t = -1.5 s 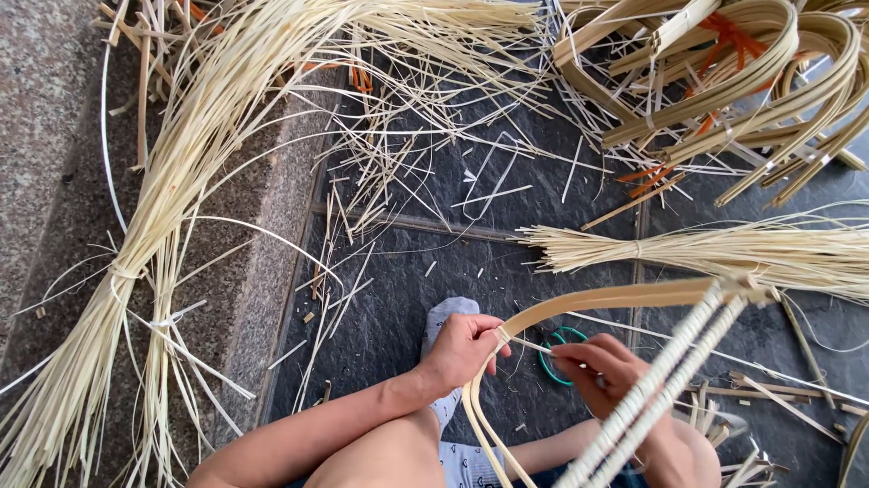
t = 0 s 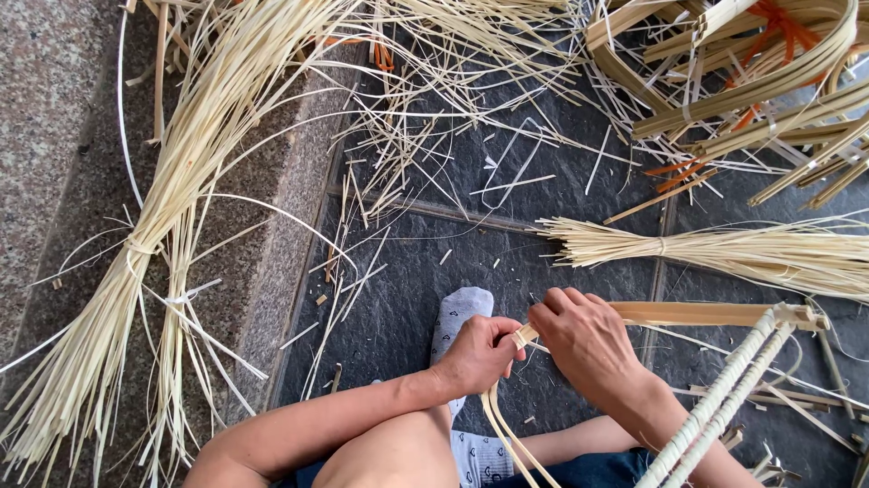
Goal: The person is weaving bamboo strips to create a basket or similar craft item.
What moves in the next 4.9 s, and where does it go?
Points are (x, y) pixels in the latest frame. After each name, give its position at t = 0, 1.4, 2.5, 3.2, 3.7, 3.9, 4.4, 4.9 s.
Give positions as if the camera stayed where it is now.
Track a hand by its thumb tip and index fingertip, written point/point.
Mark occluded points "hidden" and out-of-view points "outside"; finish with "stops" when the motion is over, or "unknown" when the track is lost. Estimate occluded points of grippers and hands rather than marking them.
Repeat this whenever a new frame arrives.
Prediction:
thin bamboo binding strip: (539, 347) (671, 360) (640, 388) (536, 340) (546, 344) (656, 399) (649, 391) (644, 390)
left hand: (518, 338)/(521, 356) (521, 333)/(531, 345) (523, 333)/(538, 339) (528, 337)/(541, 340) (527, 336)/(540, 344) (526, 335)/(539, 346) (523, 335)/(532, 348) (525, 334)/(539, 341)
right hand: (547, 330)/(542, 322) (544, 341)/(551, 332) (541, 340)/(547, 331) (546, 347)/(550, 337) (556, 347)/(563, 340) (554, 341)/(560, 334) (541, 341)/(548, 333) (544, 339)/(551, 330)

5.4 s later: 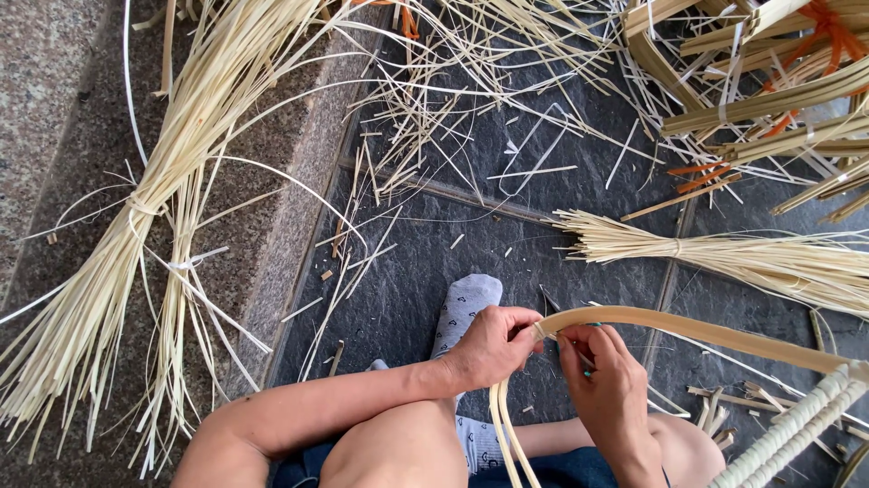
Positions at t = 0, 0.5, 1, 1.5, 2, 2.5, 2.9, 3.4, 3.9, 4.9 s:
curved bamboo frame with wrapped crossbars: (638, 317) (638, 327) (640, 326) (638, 312) (635, 311) (563, 298) (562, 303) (576, 330) (580, 322) (548, 299)
green-handled scissors: (550, 301) (550, 301) (550, 301) (550, 301) (548, 346) (546, 387) (545, 417) (558, 410) (535, 398) (563, 379)
thin bamboo binding strip: (665, 401) (638, 405) (639, 400) (546, 335) (642, 392) (653, 307) (651, 296) (695, 321) (726, 352) (626, 308)
left hand: (539, 329)/(552, 334) (533, 335)/(545, 335) (537, 335)/(545, 339) (537, 330)/(550, 334) (530, 327)/(542, 334) (514, 301)/(522, 317) (517, 306)/(524, 322) (524, 313)/(538, 322) (530, 313)/(545, 322) (516, 311)/(533, 321)
right hand: (565, 344)/(570, 333) (550, 344)/(557, 336) (550, 341)/(557, 332) (556, 339)/(563, 334) (556, 336)/(561, 328) (577, 365)/(589, 340) (535, 413)/(530, 383) (573, 383)/(512, 398) (530, 376)/(512, 371) (590, 330)/(569, 318)

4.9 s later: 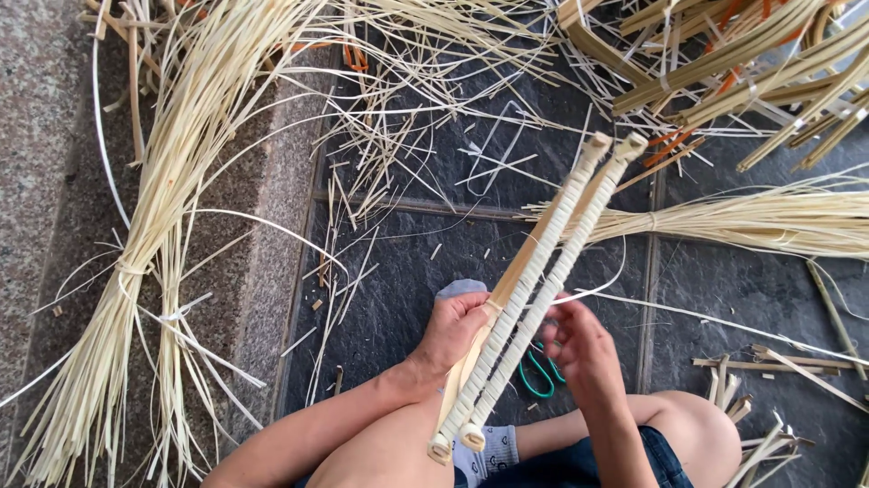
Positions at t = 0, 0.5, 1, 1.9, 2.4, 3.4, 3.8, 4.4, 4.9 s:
curved bamboo frame with wrapped crossbars: (519, 291) (530, 302) (553, 312) (561, 326) (581, 349) (589, 367) (590, 367) (591, 368) (582, 369)
thin bamboo binding strip: (597, 289) (692, 347) (644, 342) (553, 332) (547, 341) (544, 353) (536, 354) (537, 361) (513, 344)
left hand: (490, 308)/(508, 315) (488, 312)/(498, 327) (489, 315)/(497, 332) (503, 324)/(512, 340) (507, 330)/(518, 340) stops
right hand: (567, 316)/(547, 307) outside unknown

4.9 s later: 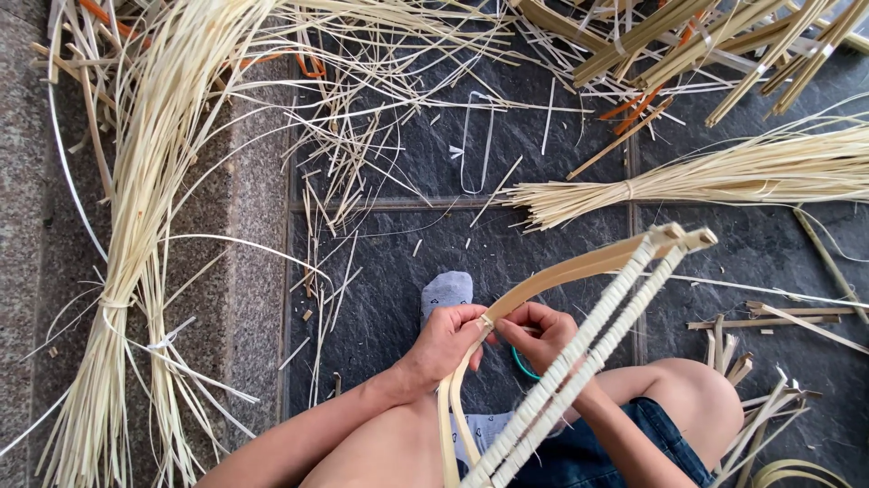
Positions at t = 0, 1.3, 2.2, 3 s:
curved bamboo frame with wrapped crossbars: (568, 346) (549, 323) (492, 277) (490, 284)
thin bamboo binding strip: (500, 329) (633, 316) (581, 272) (554, 270)
left hand: (488, 321)/(502, 326) (476, 308)/(497, 311) (468, 299)/(482, 301) (465, 292)/(479, 299)
right hand: (504, 325)/(504, 327) (485, 324)/(480, 305) (487, 347)/(473, 320) (514, 412)/(506, 389)

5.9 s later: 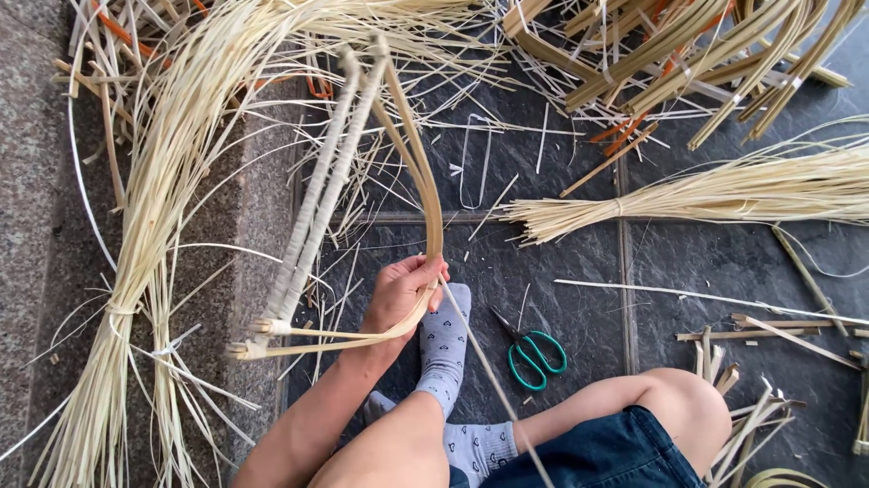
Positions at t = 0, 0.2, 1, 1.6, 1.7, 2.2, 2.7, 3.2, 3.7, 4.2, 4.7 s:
curved bamboo frame with wrapped crossbars: (373, 244) (363, 242) (331, 258) (376, 291) (383, 298) (386, 292) (374, 288) (413, 291) (474, 332) (457, 303) (455, 289)
green-handled scissors: (530, 351) (530, 351) (512, 360) (468, 345) (470, 342) (468, 342) (483, 349) (493, 407) (487, 387) (498, 395) (506, 377)
thin bamboo binding strip: hidden (539, 366) (464, 360) (461, 357) (460, 364) (483, 312) (494, 342) stops
left hand: (435, 260)/(443, 270) (428, 254)/(437, 262) (406, 245)/(414, 235) (450, 258)/(459, 252) (455, 260)/(464, 254) (461, 263)/(470, 255) (456, 256)/(464, 249) (487, 264)/(498, 258) (501, 285)/(514, 275) (494, 281)/(506, 275) (502, 289)/(508, 285)

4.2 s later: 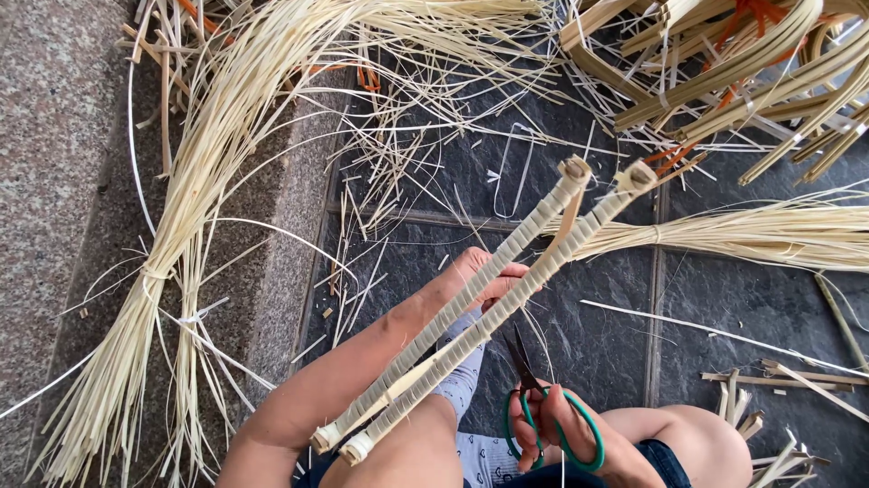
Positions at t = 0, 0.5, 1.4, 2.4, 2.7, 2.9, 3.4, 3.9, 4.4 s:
curved bamboo frame with wrapped crossbars: (489, 305) (488, 291) (521, 264) (559, 333) (521, 256) (481, 204) (446, 190) (516, 270) (544, 297)
green-handled scissors: (540, 404) (548, 387) (613, 334) (617, 331) stops
thin bamboo binding strip: (543, 346) (543, 346) (543, 346) (543, 346) (543, 346) (543, 346) (468, 226) (516, 321) (555, 351)
left hand: (530, 289)/(542, 284) (537, 298)/(541, 295) (509, 291)/(522, 240) (509, 353)/(532, 347) (474, 297)/(497, 289) (437, 257)/(457, 239) (418, 242)/(439, 220) (492, 301)/(506, 312) (524, 325)/(540, 312)
right hand: (552, 384)/(517, 414) (558, 368)/(529, 401) (610, 335)/(623, 315) (593, 297)/(591, 270) (569, 279)/(593, 236) (532, 267)/(538, 250) (481, 238)/(488, 234) (537, 354)/(531, 343) (565, 382)/(558, 374)

